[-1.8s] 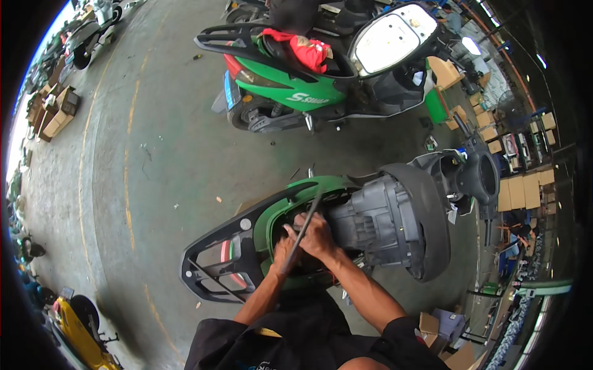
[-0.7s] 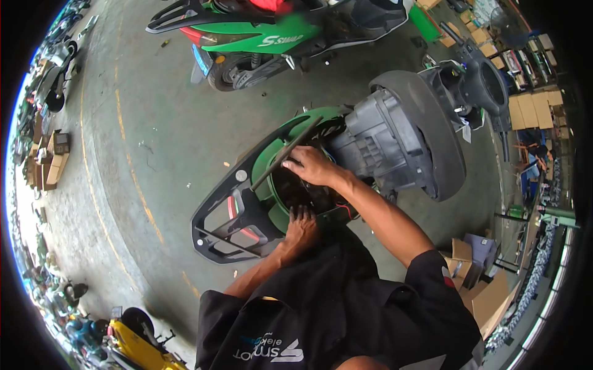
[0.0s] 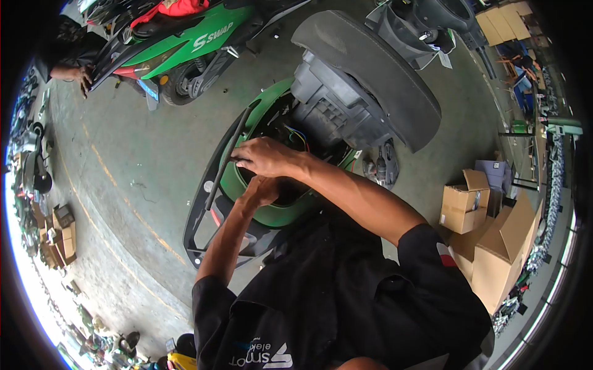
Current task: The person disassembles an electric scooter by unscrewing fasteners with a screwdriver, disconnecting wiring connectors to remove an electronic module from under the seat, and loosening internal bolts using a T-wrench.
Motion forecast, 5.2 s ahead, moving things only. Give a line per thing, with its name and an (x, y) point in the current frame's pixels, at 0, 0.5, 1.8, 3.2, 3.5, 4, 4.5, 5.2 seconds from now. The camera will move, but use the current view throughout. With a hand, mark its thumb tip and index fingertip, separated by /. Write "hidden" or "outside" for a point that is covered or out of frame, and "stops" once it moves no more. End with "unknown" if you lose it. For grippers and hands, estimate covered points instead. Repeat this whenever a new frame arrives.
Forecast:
metal T-wrench: (227, 158) (236, 164) (230, 162) (209, 164) (210, 166) (193, 157) (197, 163) (203, 170)
left hand: (273, 186)/(286, 175) (290, 179)/(294, 165) (284, 172)/(289, 160) (285, 176)/(288, 167) (288, 174)/(288, 164) (282, 182)/(284, 176) (279, 188)/(279, 190) (286, 174)/(291, 161)
right hand: (238, 164)/(233, 156) (239, 169)/(234, 159) (238, 164)/(237, 155) (229, 161)/(225, 156) (216, 155)/(230, 149) (228, 162)/(211, 144) (220, 178)/(219, 160) (211, 167)/(231, 154)

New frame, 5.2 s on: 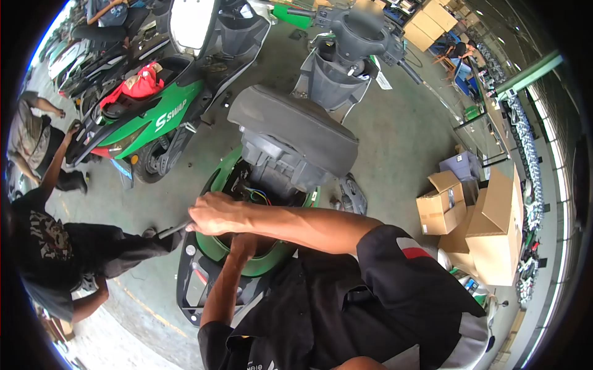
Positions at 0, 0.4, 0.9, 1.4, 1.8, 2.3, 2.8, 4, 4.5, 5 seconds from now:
metal T-wrench: (182, 227) (182, 230) (209, 262) (422, 144) (384, 119) (343, 108) (338, 114) (330, 109) hidden hidden
black hinged scooter seat with grey underside: (293, 135) (293, 135) (293, 135) (293, 135) (293, 135) (293, 135) (293, 135) (293, 135) (287, 141) (309, 119)
left hand: (254, 228)/(256, 216) (250, 237)/(256, 225) (246, 252)/(247, 244) (265, 241)/(263, 235) (341, 200)/(341, 200) (328, 157)/(319, 152) (326, 160)/(318, 151) (340, 194)/(337, 192) (316, 226)/(306, 221) (256, 268)/(247, 262)
right hand: (188, 228)/(202, 216) (186, 239)/(190, 232) (217, 269)/(220, 259) (403, 169)/(391, 181) (370, 151)/(372, 155) (341, 131)/(341, 130) (335, 130)/(334, 128) (337, 188)/(336, 188) (322, 226)/(312, 216) (237, 220)/(237, 219)

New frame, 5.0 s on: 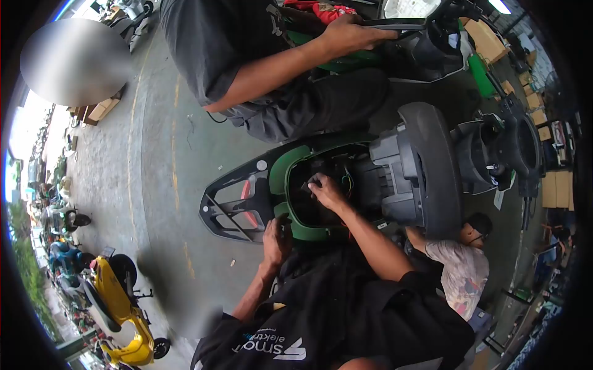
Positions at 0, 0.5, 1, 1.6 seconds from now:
right hand: (309, 185)/(310, 184) (296, 175)/(294, 166) stops

